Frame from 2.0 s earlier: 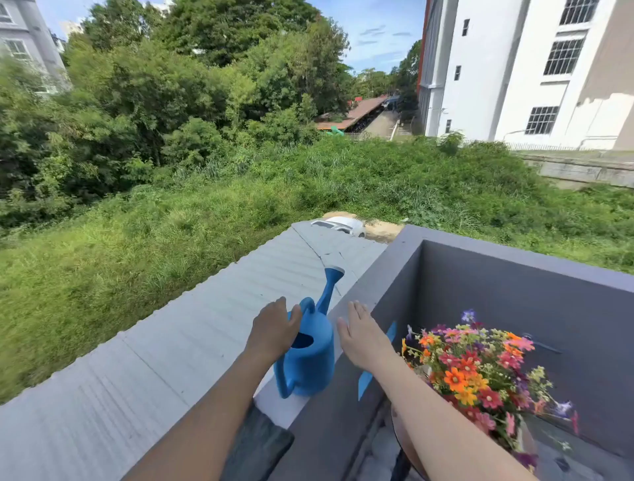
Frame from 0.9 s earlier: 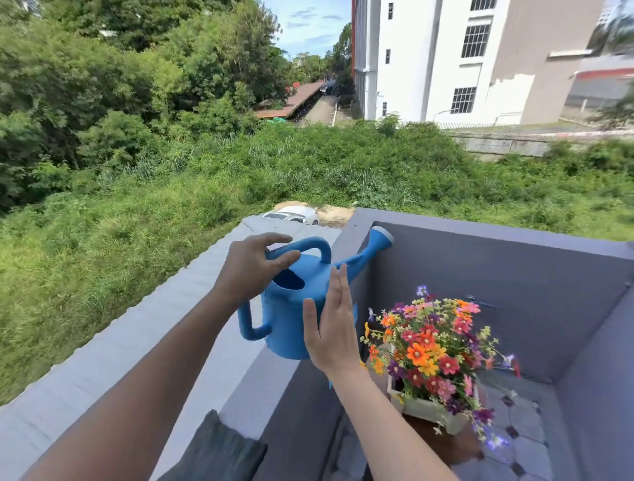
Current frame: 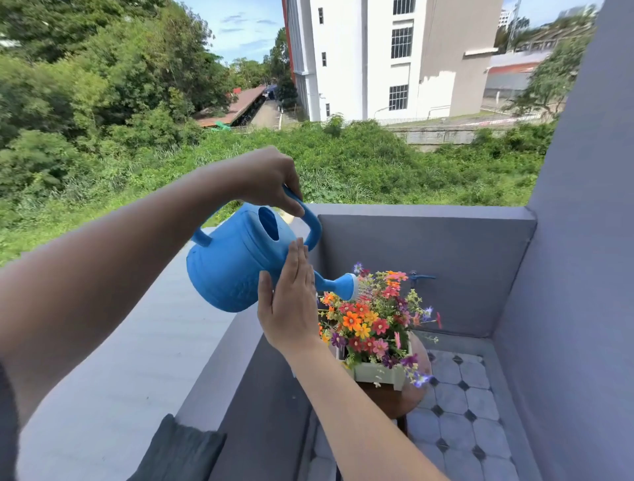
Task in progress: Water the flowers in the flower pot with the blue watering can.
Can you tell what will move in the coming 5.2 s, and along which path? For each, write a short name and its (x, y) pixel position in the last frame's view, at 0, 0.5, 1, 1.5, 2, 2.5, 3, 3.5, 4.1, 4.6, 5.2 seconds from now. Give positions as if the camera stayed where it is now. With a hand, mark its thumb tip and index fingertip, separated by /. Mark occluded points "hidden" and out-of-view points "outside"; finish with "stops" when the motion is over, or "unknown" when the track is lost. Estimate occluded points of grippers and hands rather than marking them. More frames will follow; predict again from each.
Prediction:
blue watering can: (244, 260) (219, 259) (241, 263) (222, 283) (228, 270) (254, 267) (263, 270) (260, 251) (277, 238) (275, 244) (254, 259)
left hand: (308, 212)/(303, 204) (290, 221)/(287, 214) (311, 211)/(304, 206) (302, 226)/(292, 222) (303, 215)/(291, 212) (323, 212)/(310, 206) (333, 220)/(320, 216) (325, 210)/(316, 204) (337, 199)/(328, 193) (328, 197)/(322, 192) (310, 210)/(305, 207)
right hand: (266, 270)/(293, 240) (240, 275)/(270, 245) (265, 267)/(302, 239) (248, 296)/(295, 258) (249, 284)/(300, 249) (268, 276)/(318, 245) (278, 279)/(327, 248) (273, 261)/(319, 235) (289, 249)/(329, 222) (287, 248)/(332, 224) (268, 265)/(314, 236)

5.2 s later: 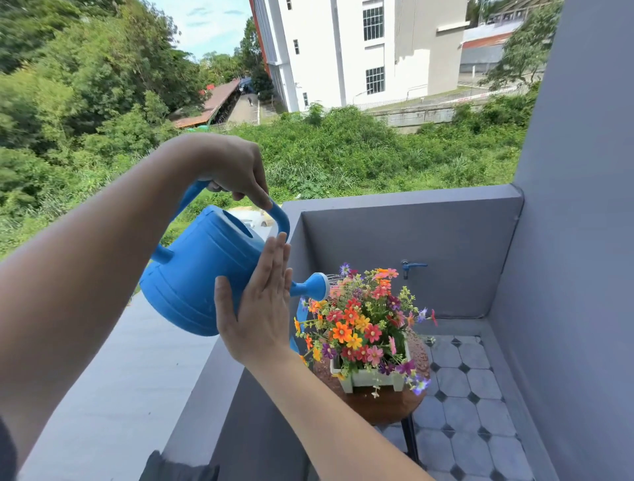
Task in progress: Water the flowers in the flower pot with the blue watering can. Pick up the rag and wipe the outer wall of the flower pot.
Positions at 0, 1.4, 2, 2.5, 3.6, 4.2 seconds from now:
blue watering can: (203, 271) (219, 270) (222, 312) (209, 345) (200, 338) (203, 351)
left hand: (271, 205)/(266, 203) (297, 192)/(290, 189) (294, 227)/(290, 226) (198, 274)/(185, 292) (174, 321)/(181, 332) (131, 377)/(154, 367)
right hand: (221, 275)/(276, 235) (248, 276)/(306, 226) (246, 312)/(307, 263) (210, 311)/(250, 277) (211, 326)/(225, 305) (221, 378)/(248, 349)

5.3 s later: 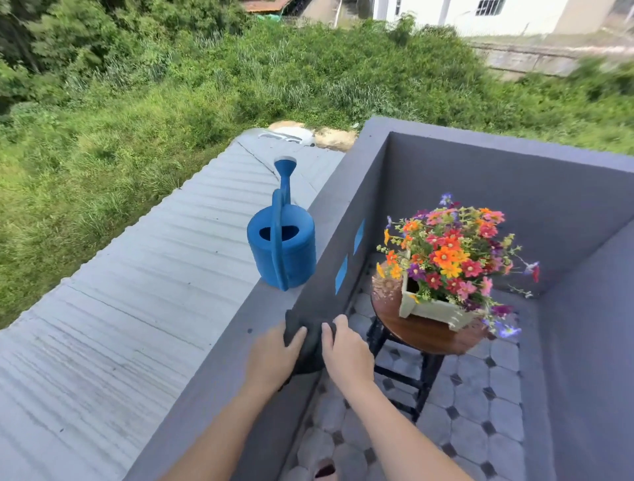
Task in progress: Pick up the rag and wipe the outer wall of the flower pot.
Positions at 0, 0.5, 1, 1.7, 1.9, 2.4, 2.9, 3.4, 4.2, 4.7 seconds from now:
dark gray and yellow rag: (305, 345) (385, 341) (396, 311) (423, 299) (430, 294) (428, 273) (433, 266) (437, 259) (436, 287) (430, 291)
pale square flower pot with colorful flowers: (446, 274) (446, 274) (446, 277) (464, 263) (464, 257) (462, 248) (457, 244) stops
left hand: (305, 326)/(295, 346) (382, 317)/(382, 322) (389, 276)/(397, 287) (419, 269)/(420, 274) (418, 265)/(424, 270) (420, 268)/(414, 277) (450, 272)/(433, 271) (432, 270)/(442, 255) (440, 300)/(448, 300) (431, 305)/(445, 307)
right hand: (330, 321)/(337, 329) (450, 369)/(443, 374) (446, 314)/(470, 310) (482, 277)/(491, 286) (479, 269)/(496, 281) (481, 256)/(497, 264) (479, 250)/(490, 258) (475, 251)/(485, 257) stops

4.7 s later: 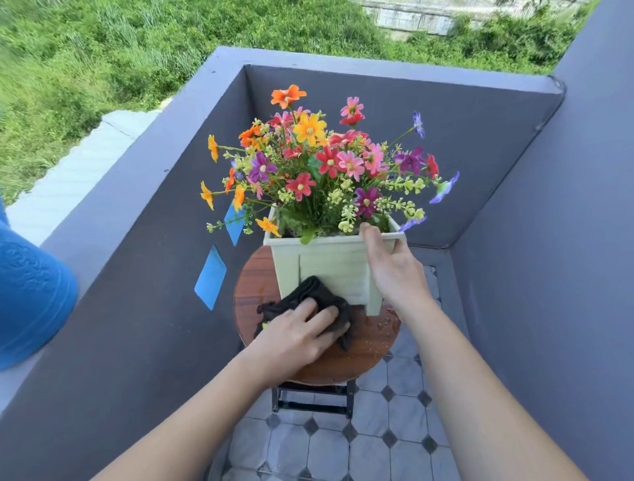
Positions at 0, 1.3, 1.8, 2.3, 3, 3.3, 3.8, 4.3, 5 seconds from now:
dark gray and yellow rag: (307, 303) (290, 300) (292, 273) (304, 257) (302, 254) (310, 259) (289, 302) (298, 289) (268, 219)
pale square flower pot with colorful flowers: (329, 218) (339, 237) (337, 223) (348, 232) (350, 235) (347, 236) (335, 234) (323, 229) (307, 124)
left hand: (318, 317)/(342, 312) (280, 261)/(303, 267) (294, 255)/(280, 242) (308, 263)/(295, 231) (296, 246)/(292, 218) (307, 260)/(305, 233) (288, 300)/(279, 275) (290, 289)/(289, 261) (289, 262)/(302, 199)
right hand: (364, 222)/(382, 226) (312, 253)/(406, 267) (336, 249)/(412, 237) (380, 260)/(385, 248) (388, 274)/(382, 259) (385, 266)/(386, 256) (372, 270)/(378, 259) (371, 258)/(375, 258) (388, 162)/(386, 161)

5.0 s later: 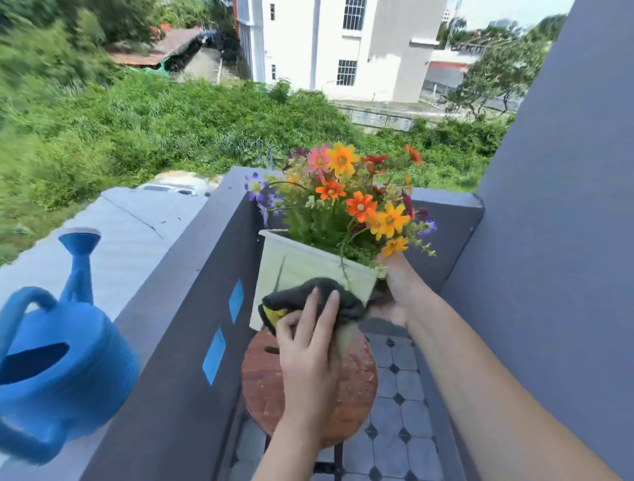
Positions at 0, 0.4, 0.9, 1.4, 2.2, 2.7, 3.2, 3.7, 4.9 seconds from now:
dark gray and yellow rag: (309, 303) (265, 279) (283, 273) (301, 289) (327, 243) (354, 191) (320, 178) (325, 178) (262, 203)
pale square flower pot with colorful flowers: (327, 248) (337, 242) (362, 229) (370, 213) (389, 173) (391, 162) (405, 167) (412, 142) (407, 95)
left hand: (320, 327)/(328, 292) (253, 281)/(248, 247) (298, 246)/(298, 203) (341, 239)/(325, 233) (376, 187)/(350, 178) (346, 201)/(360, 146) (305, 172)/(317, 121) (312, 182)/(313, 133) (311, 160)/(305, 146)
right hand: (372, 268)/(371, 270) (383, 249)/(382, 257) (410, 227)/(388, 236) (429, 200)/(409, 223) (410, 219)/(391, 221) (431, 216)/(401, 222) (455, 218)/(414, 228) (476, 192)/(429, 203) (509, 165)/(435, 180)

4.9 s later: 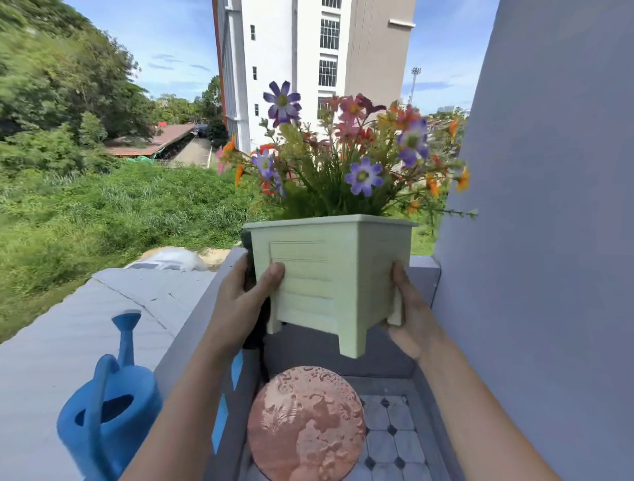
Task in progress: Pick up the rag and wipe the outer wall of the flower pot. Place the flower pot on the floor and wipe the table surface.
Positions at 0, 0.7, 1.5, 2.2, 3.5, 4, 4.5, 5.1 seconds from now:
dark gray and yellow rag: (254, 293) (260, 265) (274, 267) (295, 274) (320, 460) (324, 455) (341, 464) (356, 404)
pale square flower pot with colorful flowers: (337, 223) (332, 230) (347, 243) (349, 242) (411, 309) (412, 338) (400, 348) (396, 326)
left hand: (283, 264)/(280, 253) (297, 268)/(272, 281) (265, 236)/(271, 222) (292, 287)/(299, 259) (326, 439)/(326, 441) (346, 466)/(335, 471) outside/(359, 476) (380, 412)/(374, 392)
right hand: (395, 262)/(367, 266) (348, 275)/(350, 266) (380, 288)/(379, 297) (357, 291)/(361, 280) (415, 357)/(429, 346) (416, 374)/(425, 366) (405, 378)/(414, 373) (404, 356)/(414, 349)

